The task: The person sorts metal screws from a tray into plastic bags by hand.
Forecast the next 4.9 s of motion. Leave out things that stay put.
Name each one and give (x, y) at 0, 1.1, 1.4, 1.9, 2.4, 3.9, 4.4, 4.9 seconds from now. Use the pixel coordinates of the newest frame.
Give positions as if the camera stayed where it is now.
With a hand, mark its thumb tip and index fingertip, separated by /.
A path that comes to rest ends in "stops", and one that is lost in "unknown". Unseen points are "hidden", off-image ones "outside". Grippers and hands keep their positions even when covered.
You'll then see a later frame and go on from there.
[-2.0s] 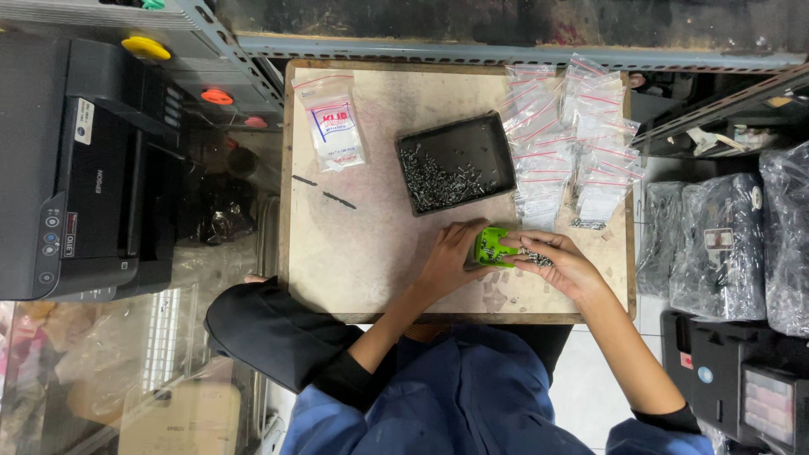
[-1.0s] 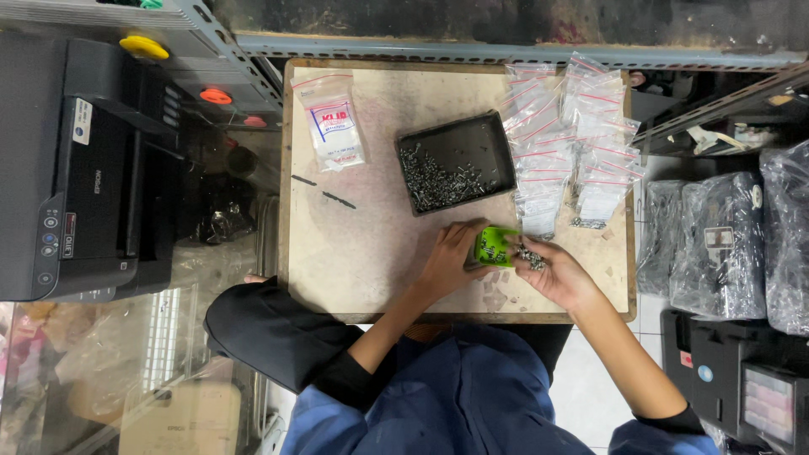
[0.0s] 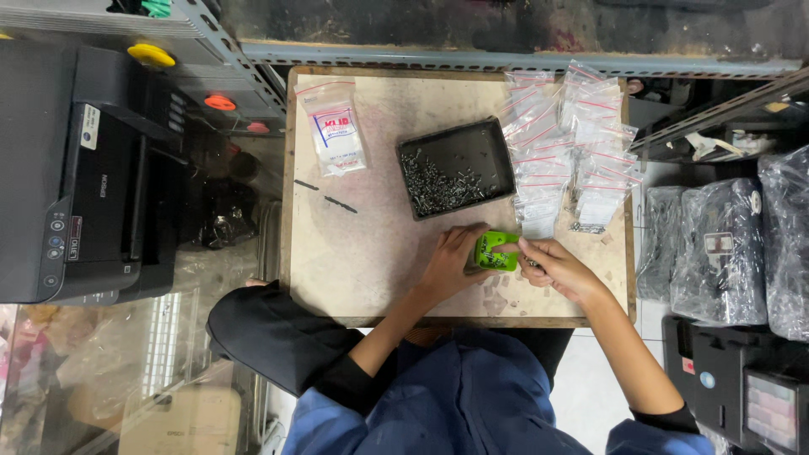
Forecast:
handful of metal screws: (532, 263) (511, 256) (512, 263) (512, 270) (514, 269) (521, 264) (521, 268) hidden
left hand: (497, 273)/(488, 227) (505, 282)/(494, 225) (493, 258)/(484, 226) (510, 256)/(517, 245) (516, 258)/(514, 245) (454, 196)/(451, 192) stops
right hand: (515, 236)/(518, 264) (502, 243)/(495, 235) (506, 239)/(497, 243) (509, 239)/(508, 261) (513, 242)/(502, 257) (519, 249)/(517, 267) (514, 245)/(502, 249) (513, 243)/(506, 257)

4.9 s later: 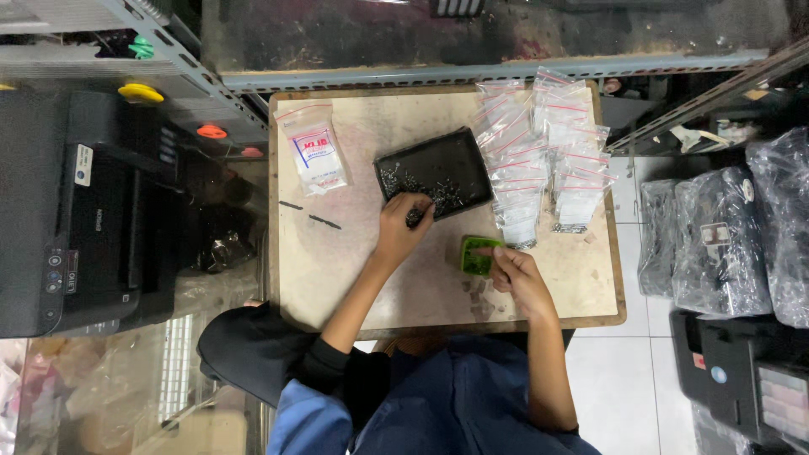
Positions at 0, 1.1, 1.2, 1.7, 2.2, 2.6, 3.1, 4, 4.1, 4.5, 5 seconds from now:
right hand: (495, 247)/(489, 261) (502, 244)/(493, 259) (501, 243)/(492, 259) (491, 256)/(483, 255) (483, 261)/(470, 236) (493, 256)/(484, 254) (495, 250)/(491, 267) (508, 250)/(487, 245) (500, 252)/(486, 251) (495, 248)/(490, 274) (498, 246)/(489, 273)

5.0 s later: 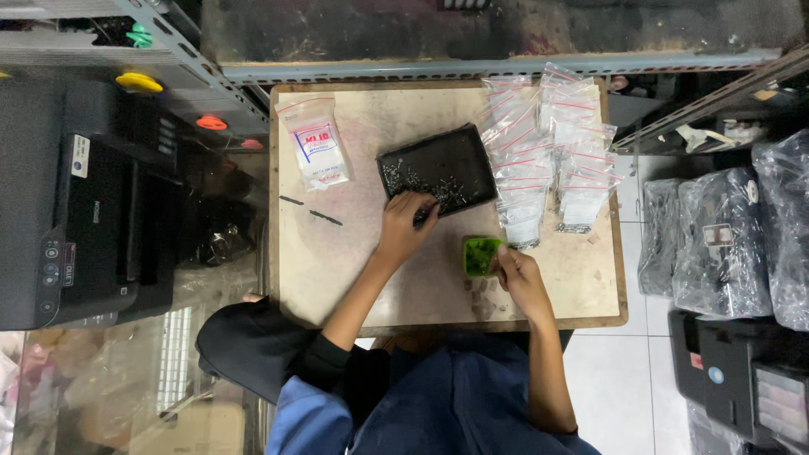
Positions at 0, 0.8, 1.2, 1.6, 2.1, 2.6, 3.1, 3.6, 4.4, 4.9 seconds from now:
handful of metal screws: hidden (512, 272) (515, 271) (518, 270) (522, 269) (520, 268) (501, 230) hidden hidden hidden
labelled pack of zip bags: (316, 144) (316, 144) (316, 144) (316, 144) (316, 144) (316, 144) (316, 144) (316, 144) (404, 224) (428, 243)
left hand: (437, 205)/(434, 203) (437, 205)/(434, 204) (439, 205)/(435, 204) (439, 206)/(435, 203) (438, 207)/(435, 204) (437, 206)/(434, 205) (435, 208)/(433, 204) (393, 179)/(370, 165) (435, 243)/(382, 178) (453, 256)/(424, 212)
right hand: (502, 246)/(492, 273) (509, 253)/(498, 262) (508, 254)/(496, 248) (497, 258)/(491, 261) (500, 249)/(497, 267) (495, 251)/(498, 269) (506, 201)/(494, 225) (439, 174)/(433, 180) (487, 263)/(474, 263) (479, 244)/(462, 241)

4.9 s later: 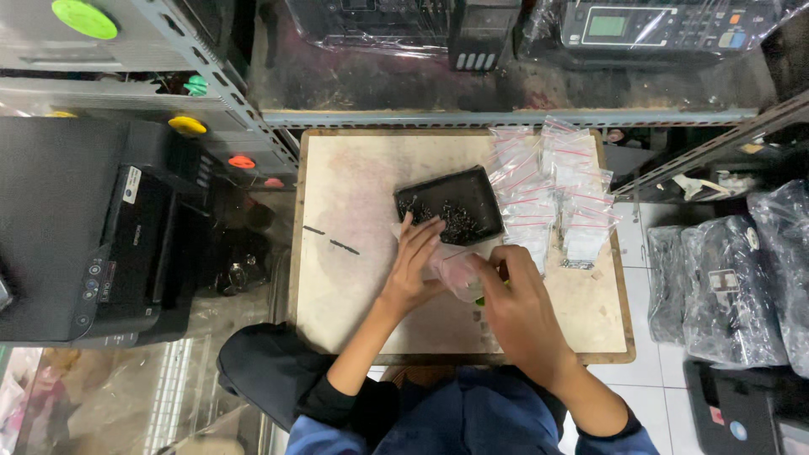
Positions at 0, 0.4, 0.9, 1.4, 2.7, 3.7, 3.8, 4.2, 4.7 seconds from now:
labelled pack of zip bags: (442, 263) (445, 272) (446, 282) (443, 283) (451, 264) (450, 264) (453, 266) (468, 279) (475, 288)
left hand: (465, 278)/(440, 236) (445, 292)/(436, 242) (440, 305)/(432, 278) (430, 286)/(427, 280) (461, 267)/(437, 238) (461, 290)/(444, 238) (468, 291)/(450, 240) (490, 302)/(471, 252) (481, 313)/(462, 254)
right hand: (489, 263)/(473, 261) (494, 309)/(458, 277) (488, 303)/(481, 305) (462, 300)/(474, 302) (466, 262)/(473, 265) (476, 269)/(468, 272) (475, 267)/(471, 269) (497, 264)/(484, 272) (487, 274)/(496, 276)

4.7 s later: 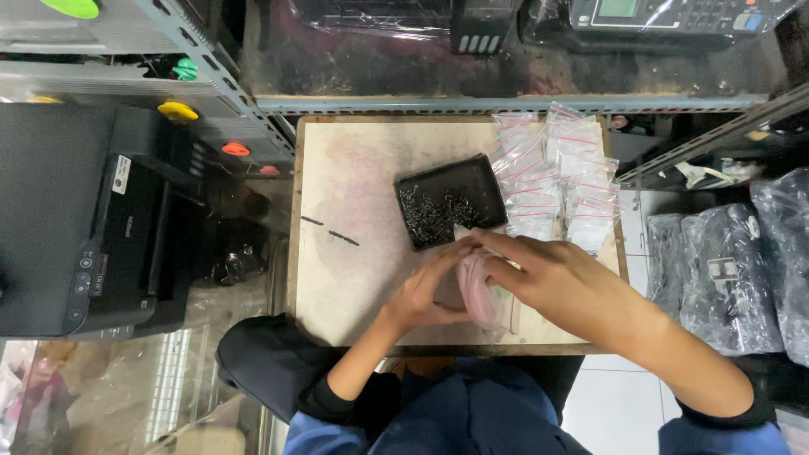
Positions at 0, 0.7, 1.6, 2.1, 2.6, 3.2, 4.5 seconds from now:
labelled pack of zip bags: (480, 284) (486, 292) (500, 327) (496, 323) (513, 346) (518, 372) (440, 314)
left hand: (486, 309)/(467, 249) (487, 325)/(462, 256) (498, 346)/(479, 288) (485, 348)/(472, 281) (492, 383)/(516, 331) (492, 420)/(523, 359) (414, 314)/(469, 275)
right hand: (493, 270)/(503, 272) (484, 284)/(483, 263) (507, 331)/(500, 303) (514, 295)/(507, 301) (532, 315)/(524, 321) (533, 345)/(546, 355) (482, 285)/(474, 284)

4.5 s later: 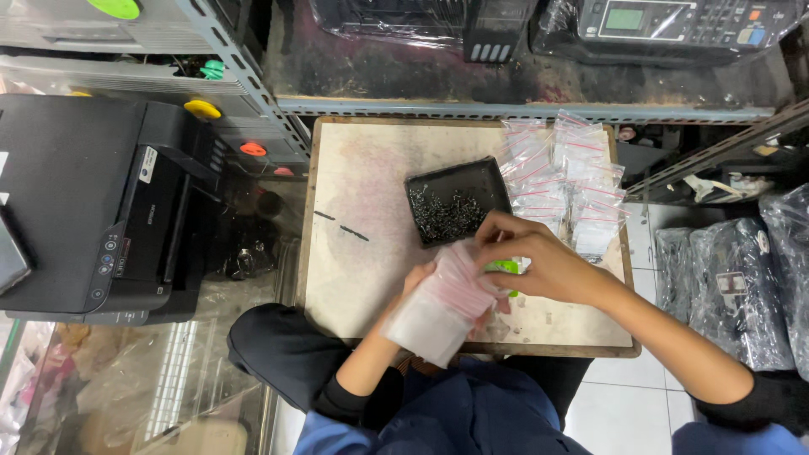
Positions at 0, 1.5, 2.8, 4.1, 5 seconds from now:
labelled pack of zip bags: (442, 305) (420, 265) (431, 261) (413, 255) (378, 225)
left hand: (417, 305)/(473, 271) (368, 259)/(434, 228) (418, 235)/(407, 220) (379, 260)/(415, 217) (331, 224)/(376, 216)
right hand: (484, 276)/(477, 274) (457, 296)/(450, 286) (455, 283)/(455, 278) (451, 270)/(437, 266) (479, 251)/(472, 245)

